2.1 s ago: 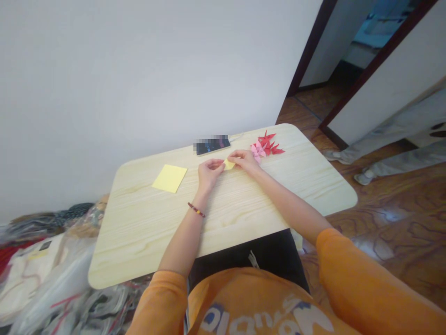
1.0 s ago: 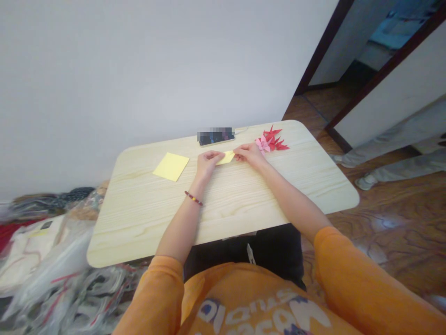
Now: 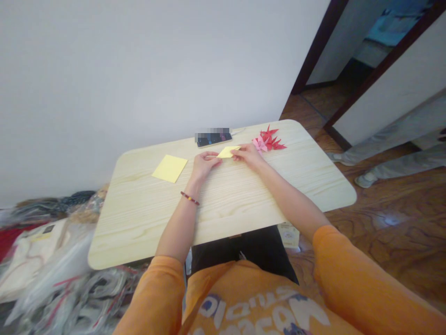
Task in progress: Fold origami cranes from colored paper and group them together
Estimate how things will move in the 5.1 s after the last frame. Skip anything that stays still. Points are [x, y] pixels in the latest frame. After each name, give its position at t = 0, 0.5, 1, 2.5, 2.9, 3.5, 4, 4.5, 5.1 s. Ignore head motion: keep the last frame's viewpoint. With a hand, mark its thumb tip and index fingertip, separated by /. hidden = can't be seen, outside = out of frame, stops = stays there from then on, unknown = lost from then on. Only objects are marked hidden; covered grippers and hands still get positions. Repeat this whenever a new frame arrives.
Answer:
left hand: [221, 158]/[218, 155] [227, 159]/[223, 154] [228, 157]/[223, 153] [223, 150]/[223, 153] [223, 150]/[222, 152] [223, 150]/[222, 153] [226, 155]/[224, 157] [214, 147]/[217, 152] [225, 152]/[222, 153]

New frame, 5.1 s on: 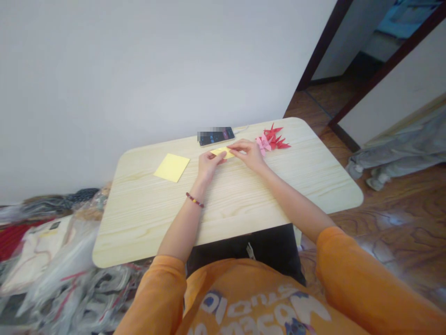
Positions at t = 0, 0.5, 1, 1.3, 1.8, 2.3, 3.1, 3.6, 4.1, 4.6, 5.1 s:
folded yellow origami paper: [223, 153] [223, 151] [223, 152] [224, 151] [224, 152] [225, 153] [229, 153] [230, 153] [230, 159] [229, 152] [227, 152]
right hand: [229, 151]/[227, 149] [228, 150]/[228, 149] [229, 150]/[229, 149] [230, 149]/[230, 148] [229, 151]/[231, 149] [229, 151]/[232, 150] [233, 149]/[236, 148] [233, 148]/[236, 148] [231, 154]/[233, 153] [229, 151]/[230, 149] [231, 149]/[231, 148]

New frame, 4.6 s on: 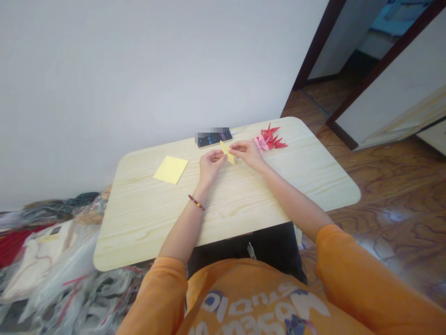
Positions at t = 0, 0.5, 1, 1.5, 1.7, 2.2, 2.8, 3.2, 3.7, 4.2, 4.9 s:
left hand: [229, 155]/[225, 154] [228, 153]/[223, 159] [226, 152]/[224, 155] [226, 150]/[224, 155] [225, 150]/[224, 156] [225, 151]/[225, 154] [227, 152]/[226, 151] [227, 153]/[225, 150] [229, 154]/[224, 150] [222, 152]/[219, 148] [225, 153]/[219, 146]

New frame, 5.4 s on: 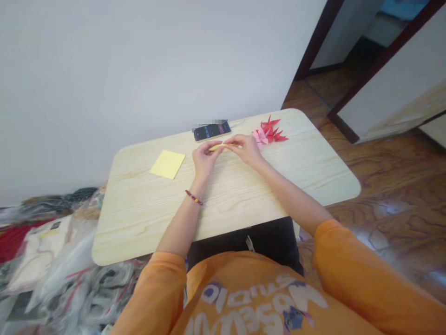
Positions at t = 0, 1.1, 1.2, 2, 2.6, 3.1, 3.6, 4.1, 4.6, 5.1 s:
left hand: [225, 146]/[222, 143] [223, 147]/[223, 145] [222, 147]/[222, 145] [225, 147]/[223, 146] [226, 147]/[222, 147] [224, 147]/[218, 149] [225, 147]/[223, 144] [226, 148]/[223, 146] [226, 151]/[223, 152] [224, 152]/[218, 153]
right hand: [223, 146]/[223, 145] [226, 146]/[225, 146] [226, 145]/[225, 145] [224, 146]/[226, 147] [226, 146]/[226, 148] [227, 146]/[228, 147] [228, 147]/[230, 146] [226, 147]/[228, 146] [226, 150]/[230, 151] [227, 150]/[231, 148]

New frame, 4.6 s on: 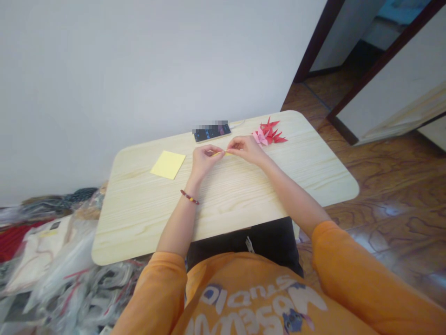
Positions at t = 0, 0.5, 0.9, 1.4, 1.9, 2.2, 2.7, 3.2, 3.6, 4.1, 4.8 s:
folded yellow origami paper: [224, 153] [226, 153] [227, 159] [221, 146] [222, 146] [223, 146] [221, 144] [221, 142] [222, 140] [222, 143] [226, 143]
left hand: [226, 153]/[222, 153] [224, 153]/[218, 154] [229, 157]/[226, 152] [221, 147]/[217, 145] [226, 151]/[217, 145] [226, 150]/[218, 145] [225, 149]/[219, 144] stops
right hand: [226, 152]/[229, 152] [226, 152]/[231, 149] [225, 152]/[229, 150] [224, 148]/[228, 145] [226, 147]/[227, 147] [226, 149]/[227, 148] [226, 148]/[223, 148] [223, 147]/[223, 146] [224, 146]/[225, 144] [222, 148]/[223, 147] [223, 148]/[227, 146]

